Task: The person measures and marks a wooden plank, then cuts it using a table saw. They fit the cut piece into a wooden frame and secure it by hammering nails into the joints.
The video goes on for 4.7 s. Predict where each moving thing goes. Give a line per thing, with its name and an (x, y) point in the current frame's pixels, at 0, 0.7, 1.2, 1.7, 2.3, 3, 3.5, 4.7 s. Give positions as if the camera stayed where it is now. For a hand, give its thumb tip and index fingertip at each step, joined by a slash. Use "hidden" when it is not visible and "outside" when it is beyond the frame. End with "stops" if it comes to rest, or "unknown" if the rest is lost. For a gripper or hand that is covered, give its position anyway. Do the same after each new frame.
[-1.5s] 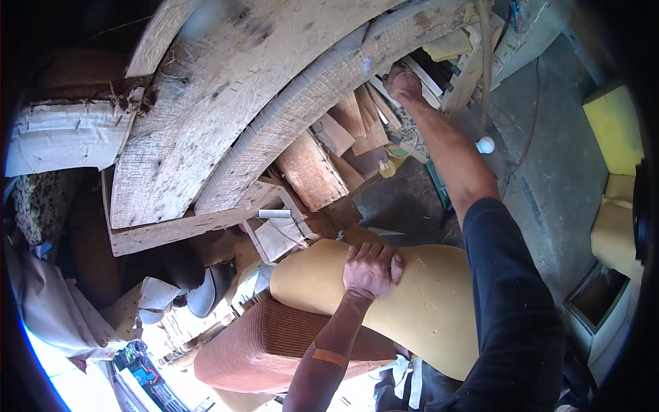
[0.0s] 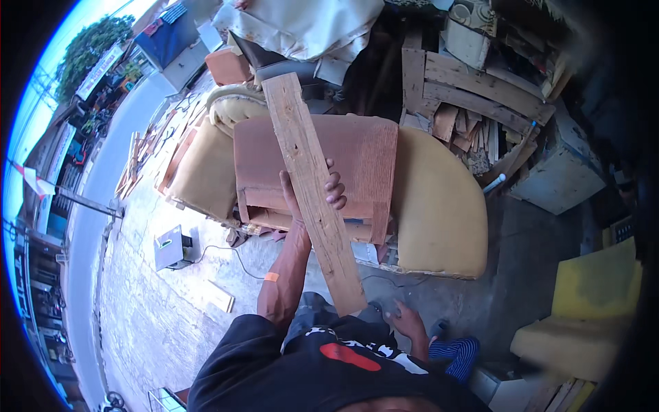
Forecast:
long brown wooden plank: (314, 191) (167, 284) (161, 295) (155, 288) (120, 258) (119, 189) (152, 191) (148, 194)
left hand: (278, 172)/(330, 162) (134, 291)/(141, 259) (137, 316)/(146, 301) (136, 303)/(146, 302) (112, 253)/(118, 267) (123, 183)/(115, 193) (155, 189)/(149, 192) (160, 188)/(154, 193)
right hand: (388, 316)/(397, 301) (344, 252)/(347, 243) (295, 292)/(299, 294) (242, 225)/(245, 226) (175, 189)/(179, 188) (189, 159)/(193, 160) (260, 140)/(263, 136) (172, 171)/(174, 174)

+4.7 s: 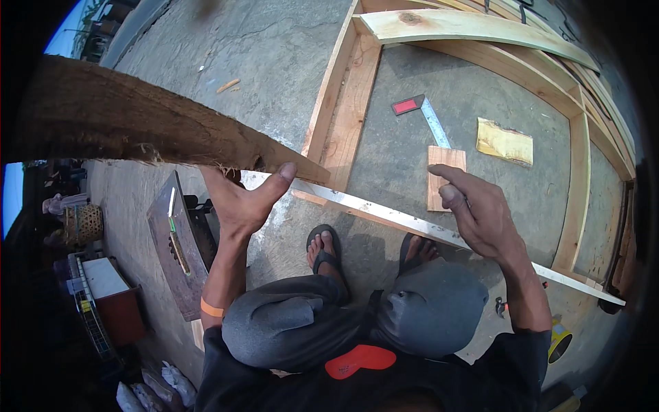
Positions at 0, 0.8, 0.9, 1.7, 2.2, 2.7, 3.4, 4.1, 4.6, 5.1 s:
long brown wooden plank: (185, 132) (245, 186) (247, 182) (241, 184) (235, 187) (223, 186) (221, 187) (212, 138) (136, 174) (194, 303)
try square with red handle: (427, 109) (427, 109) (427, 109) (427, 109) (427, 109) (427, 109) (427, 109) (427, 109) (441, 103) (418, 98)
short green pencil: hidden hidden hidden hidden (356, 185) (319, 190) (318, 190) (390, 129) hidden hidden
left hand: (284, 164)/(243, 130) (291, 191)/(249, 155) (291, 192)/(249, 156) (291, 199)/(245, 155) (292, 201)/(248, 158) (293, 196)/(252, 152) (291, 195)/(253, 153) (293, 157)/(257, 125) (98, 177)/(97, 175) (173, 332)/(177, 321)
right hand: (446, 187)/(438, 171) (342, 226)/(343, 206) (341, 221)/(343, 204) (346, 196)/(330, 186) (359, 186)/(354, 182) (327, 198)/(323, 188) (327, 199)/(325, 189) (391, 132)/(395, 130) (441, 115)/(457, 109) (422, 102)/(426, 100)

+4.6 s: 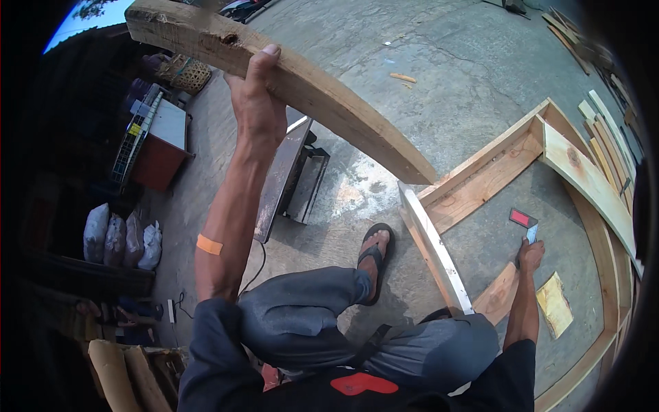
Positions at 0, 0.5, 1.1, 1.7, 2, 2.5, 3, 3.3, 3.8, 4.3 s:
long brown wooden plank: (299, 84) (229, 220) (249, 240) (229, 223) (232, 225) (237, 221) (250, 235) stops
try square with red handle: (531, 229) (518, 211) (301, 143) (237, 238) (235, 245) (249, 232) (260, 233) (260, 233) (252, 229) (253, 229)
short green pencil: hidden hidden (291, 132) (245, 235) (251, 243) (275, 242) (279, 241) (281, 242) (258, 221) (245, 220)
left hand: (265, 54)/(255, 51) (188, 226)/(198, 220) (230, 252)/(240, 245) (210, 267)/(209, 267) (224, 248)/(224, 244) (234, 240)/(227, 229) (254, 262)/(240, 228) (254, 262)/(242, 227) (252, 259)/(243, 231) (252, 258)/(245, 234)
right hand: (525, 238)/(538, 243) (521, 218)/(523, 218) (285, 140)/(303, 150) (238, 239)/(244, 247) (246, 250)/(251, 250) (268, 245)/(276, 255) (271, 243)/(281, 253) (273, 244)/(282, 254) (255, 227)/(260, 218) (249, 226)/(243, 217)

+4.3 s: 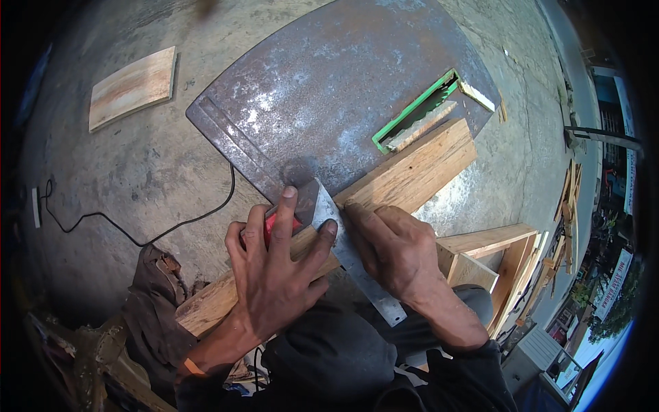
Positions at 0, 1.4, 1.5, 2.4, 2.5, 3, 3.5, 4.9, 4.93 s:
long brown wooden plank: (332, 227) (342, 219) (337, 210) (279, 149) (276, 154) (282, 172) (329, 226) (329, 144) (329, 144)
try square with red handle: (326, 211) (409, 161) (483, 162) (411, 214) stops
short green pencil: (344, 210) hidden hidden (441, 137) (454, 149) (486, 161) (496, 141) hidden hidden
longer tan wood offcut strip: (422, 125) (422, 125) (422, 125) (422, 125) (422, 125) (458, 147) (490, 178) stops
left hand: (315, 276)/(326, 234) (301, 257)/(311, 206) (290, 263)/(302, 201) (169, 74)/(167, 79) (169, 71)/(191, 70) (170, 97)/(196, 94) (213, 237)/(224, 209) (360, 213)/(353, 203) (356, 212)/(350, 202)
right hand: (359, 237)/(354, 210) (464, 255)/(442, 264) (486, 241)/(464, 246) (444, 148)/(451, 137) (456, 158)/(465, 149) (481, 177)/(491, 165) (490, 142)/(498, 152) (470, 176)/(471, 180) (471, 176)/(471, 179)

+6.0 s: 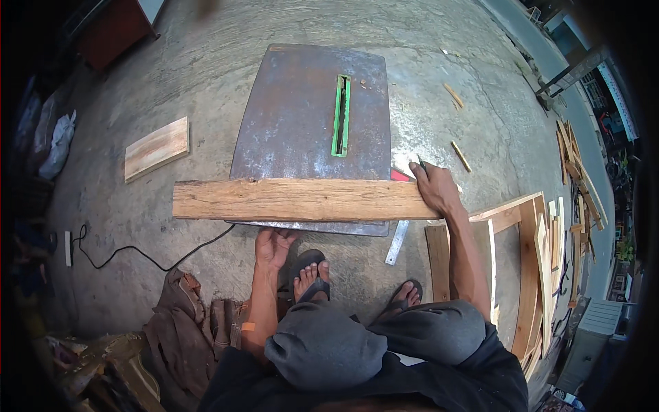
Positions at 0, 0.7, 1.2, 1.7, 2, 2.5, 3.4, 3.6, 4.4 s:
long brown wooden plank: (307, 200) (318, 146) (324, 183) (315, 178) (333, 194) (340, 187) (332, 177) (331, 174) (331, 171)
short green pencil: (422, 163) (431, 126) (442, 159) (455, 182) (468, 180) (465, 181) (460, 164) (459, 162) (458, 158)
left hand: (269, 223)/(278, 214) (200, 132)/(190, 135) (201, 160)/(190, 166) (222, 181)/(239, 181) (238, 210)/(254, 208) (223, 202)/(233, 193) (207, 193)/(210, 188) stops
right hand: (414, 165)/(422, 177) (424, 131)/(426, 145) (432, 157)/(435, 175) (453, 179)/(447, 175) (462, 173)/(451, 175) (459, 174)/(443, 177) (454, 157)/(438, 165) (453, 154)/(438, 164) (451, 150)/(437, 160)

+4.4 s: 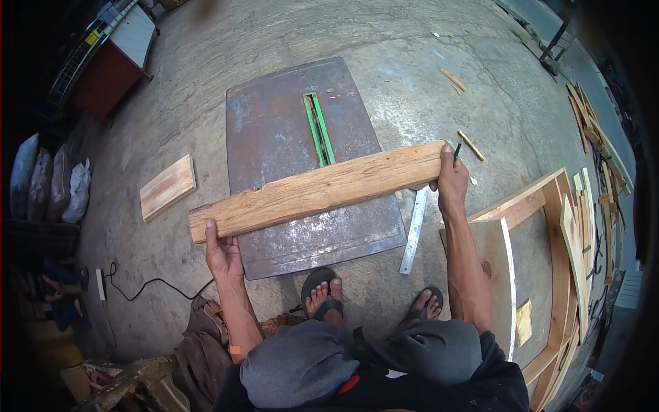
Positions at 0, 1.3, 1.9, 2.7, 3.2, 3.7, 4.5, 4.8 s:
long brown wooden plank: (319, 191) (315, 185) (315, 182) (316, 179) (315, 177) (315, 174) (313, 172) (310, 172)
short green pencil: (457, 151) (455, 146) (453, 143) (452, 139) (450, 137) (449, 135) (448, 133) (447, 129)

